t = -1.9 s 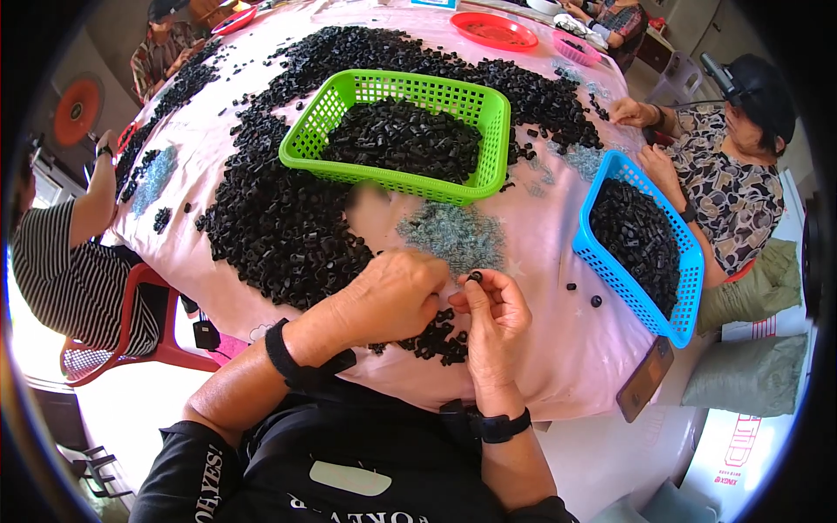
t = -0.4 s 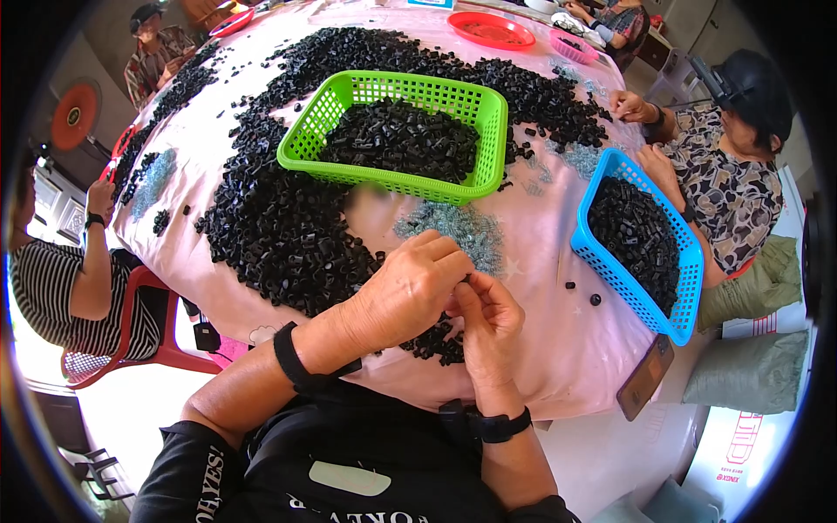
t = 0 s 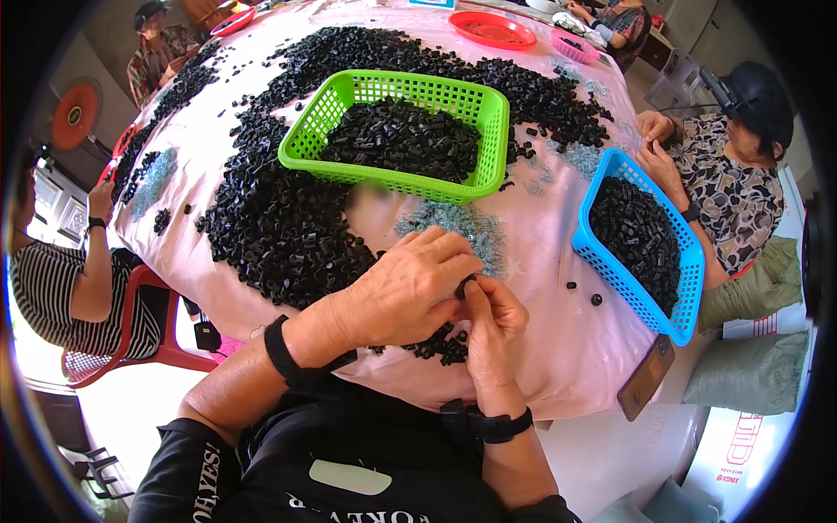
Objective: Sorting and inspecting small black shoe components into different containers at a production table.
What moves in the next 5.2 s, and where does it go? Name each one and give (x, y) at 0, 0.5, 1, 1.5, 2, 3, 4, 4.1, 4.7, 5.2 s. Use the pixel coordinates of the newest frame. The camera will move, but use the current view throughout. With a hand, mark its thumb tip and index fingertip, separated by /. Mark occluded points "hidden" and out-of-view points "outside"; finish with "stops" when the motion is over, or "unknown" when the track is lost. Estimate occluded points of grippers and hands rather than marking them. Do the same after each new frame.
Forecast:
left hand: (455, 296)/(471, 274) (454, 299)/(467, 262) (457, 304)/(463, 274) (464, 310)/(465, 290) (404, 167)/(409, 123) (391, 268)/(400, 263) (424, 267)/(436, 263) (418, 266)/(431, 262) (407, 270)/(422, 266) (413, 274)/(421, 268)
right hand: (469, 282)/(461, 278) (467, 281)/(455, 280) (468, 286)/(455, 291) (480, 285)/(461, 292) (494, 276)/(478, 269) (488, 280)/(481, 266) (483, 277)/(475, 268) (485, 277)/(478, 267) (480, 279)/(482, 270) (469, 281)/(474, 270)

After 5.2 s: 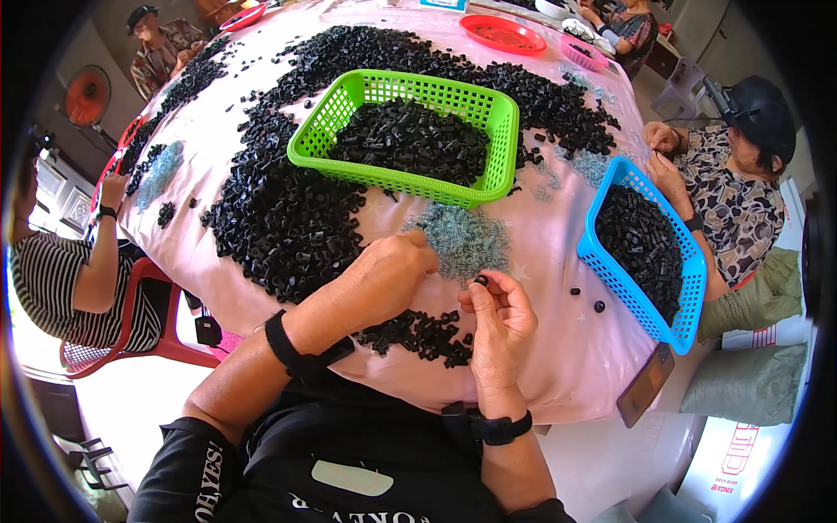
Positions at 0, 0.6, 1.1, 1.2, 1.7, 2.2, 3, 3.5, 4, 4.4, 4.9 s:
small black plastic component: (480, 281) (463, 285) (463, 284) (462, 284) (461, 282) (465, 284) (468, 283) (464, 297) (464, 288) hidden hidden
left hand: (418, 275)/(427, 269) (453, 270)/(453, 260) (456, 277)/(458, 266) (454, 278)/(456, 271) (445, 269)/(464, 265) (454, 274)/(471, 266) (455, 279)/(478, 269) (456, 304)/(485, 271) (454, 303)/(478, 262) (459, 309)/(480, 275) (440, 254)/(454, 227)
right hand: (474, 283)/(480, 272) (455, 291)/(463, 279) (453, 290)/(460, 279) (453, 290)/(460, 279) (453, 291)/(458, 279) (458, 291)/(463, 275) (460, 288)/(461, 280) (471, 285)/(462, 284) (468, 284)/(458, 283) (474, 285)/(460, 288) (485, 281)/(471, 279)

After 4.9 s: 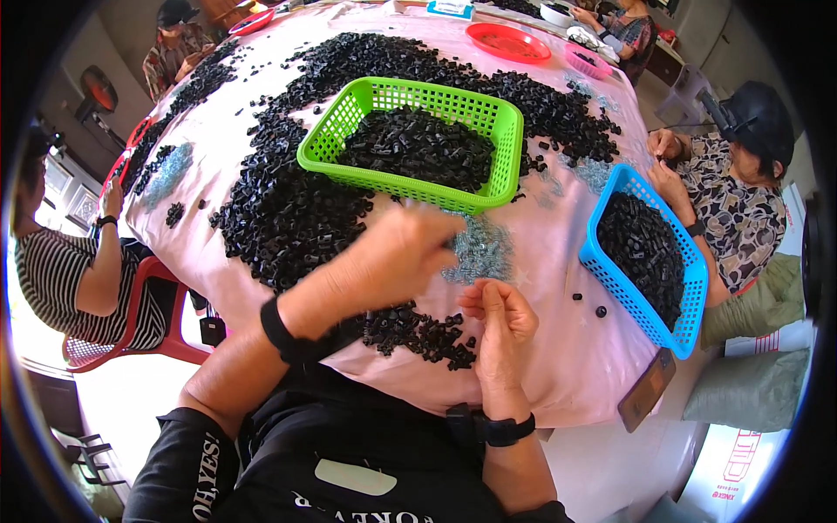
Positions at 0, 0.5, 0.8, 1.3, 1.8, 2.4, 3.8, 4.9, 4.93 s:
left hand: (444, 258)/(458, 231) (390, 247)/(388, 245) (377, 232)/(378, 231) (343, 224)/(352, 207) (365, 231)/(373, 210) (373, 235)/(387, 226) (424, 281)/(423, 274) (412, 265)/(409, 261) (412, 265)/(409, 261)

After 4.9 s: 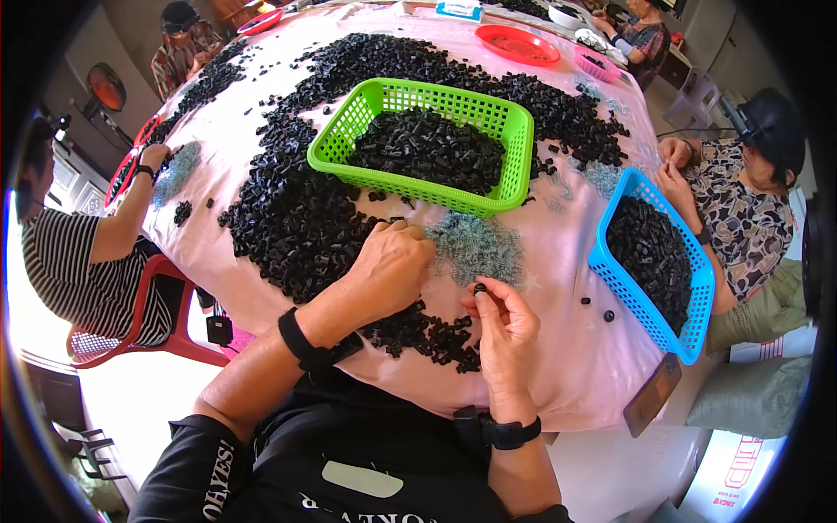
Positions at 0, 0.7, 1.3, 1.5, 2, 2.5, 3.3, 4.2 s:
left hand: (422, 268)/(420, 264) (462, 292)/(474, 281) (478, 313)/(507, 285) (428, 239)/(436, 233) (403, 236)/(409, 230) (455, 285)/(458, 276) (462, 304)/(470, 290) (467, 307)/(482, 275)

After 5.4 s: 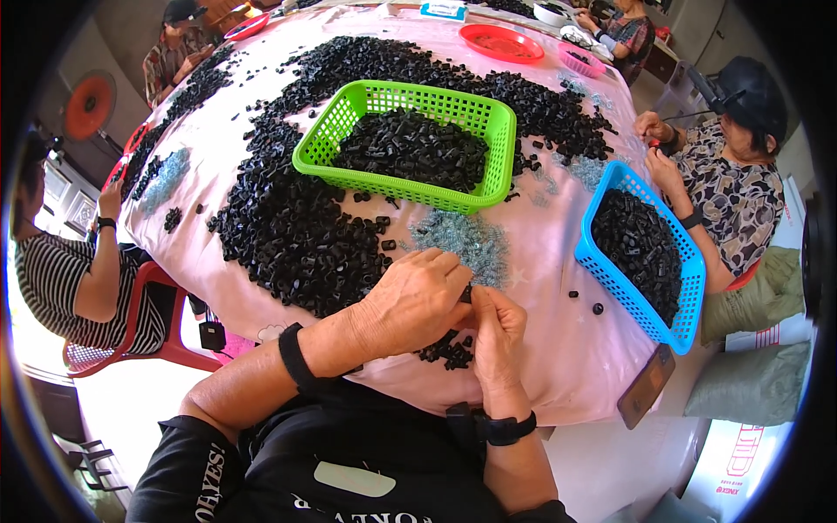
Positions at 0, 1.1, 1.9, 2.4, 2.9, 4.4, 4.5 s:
small black plastic component: hidden hidden hidden hidden (436, 265) (462, 288) (462, 288)
left hand: (461, 306)/(463, 279) (465, 303)/(448, 290) (376, 201)/(381, 196) (376, 235)/(386, 230) (430, 267)/(436, 257) (449, 297)/(460, 280) (451, 298)/(461, 282)
right hand: (476, 286)/(458, 295) (481, 286)/(462, 290) (486, 282)/(466, 287) (471, 286)/(462, 284) (459, 291)/(458, 279) stops

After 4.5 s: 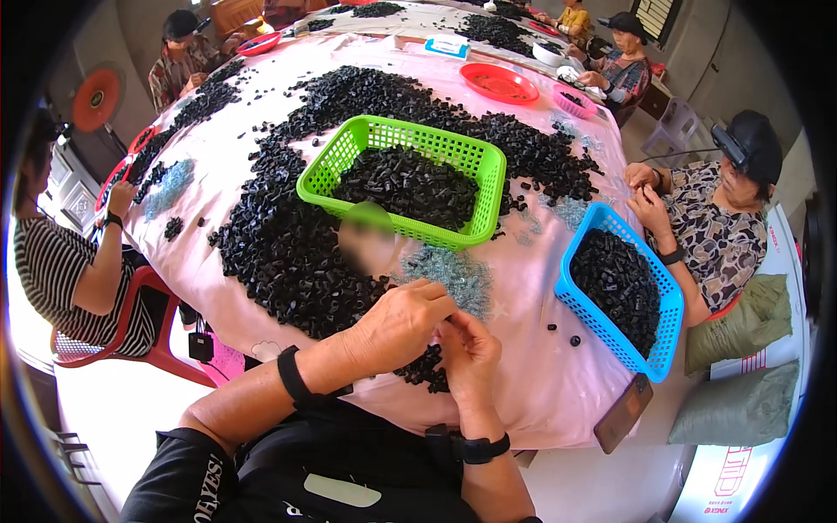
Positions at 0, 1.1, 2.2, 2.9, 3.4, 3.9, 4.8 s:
left hand: (436, 328)/(446, 313) (392, 299)/(387, 280) (381, 274)/(383, 273) (439, 320)/(449, 312) (436, 317)/(442, 308) (419, 281)/(422, 276) (379, 266)/(385, 266)

